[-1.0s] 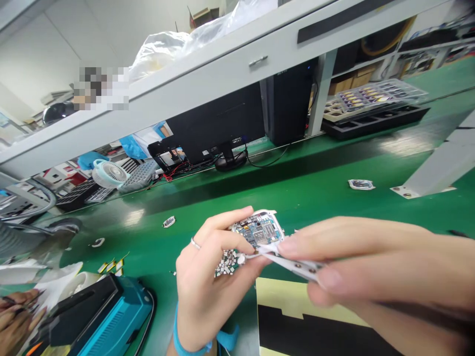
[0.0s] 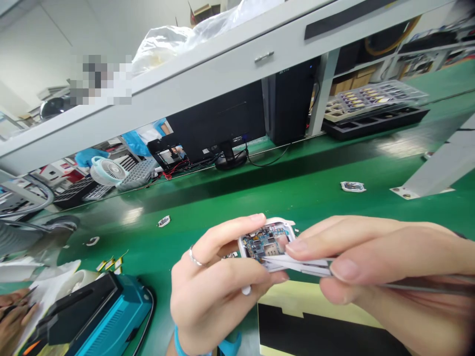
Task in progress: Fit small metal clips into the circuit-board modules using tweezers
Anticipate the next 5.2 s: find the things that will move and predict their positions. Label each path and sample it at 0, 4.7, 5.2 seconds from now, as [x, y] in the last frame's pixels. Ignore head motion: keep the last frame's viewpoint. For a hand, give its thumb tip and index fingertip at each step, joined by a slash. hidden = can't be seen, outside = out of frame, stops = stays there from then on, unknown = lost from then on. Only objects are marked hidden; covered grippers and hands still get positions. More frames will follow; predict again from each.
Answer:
white-tipped metal tweezers: [349, 273] hidden [391, 302]
white circuit-board module: [269, 243] hidden [228, 227]
left hand: [277, 266]/[277, 277] [202, 205]/[203, 199] [321, 195]/[321, 178]

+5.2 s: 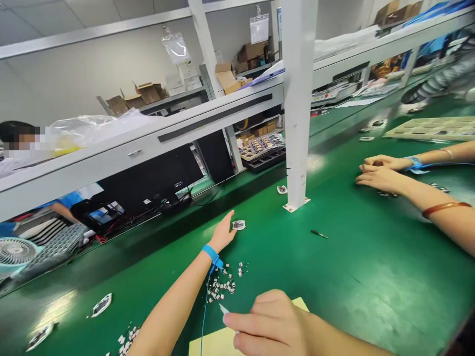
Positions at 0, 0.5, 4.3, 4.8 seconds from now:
white-tipped metal tweezers: [236, 322] [253, 336] [32, 351] [43, 350]
white circuit-board module: [238, 225] [229, 224] [107, 321] [106, 324]
left hand: [238, 226]/[237, 212] [232, 229]/[227, 213] outside/[87, 336] outside/[88, 336]
right hand: [248, 352]/[239, 342] [237, 328]/[231, 327] unknown

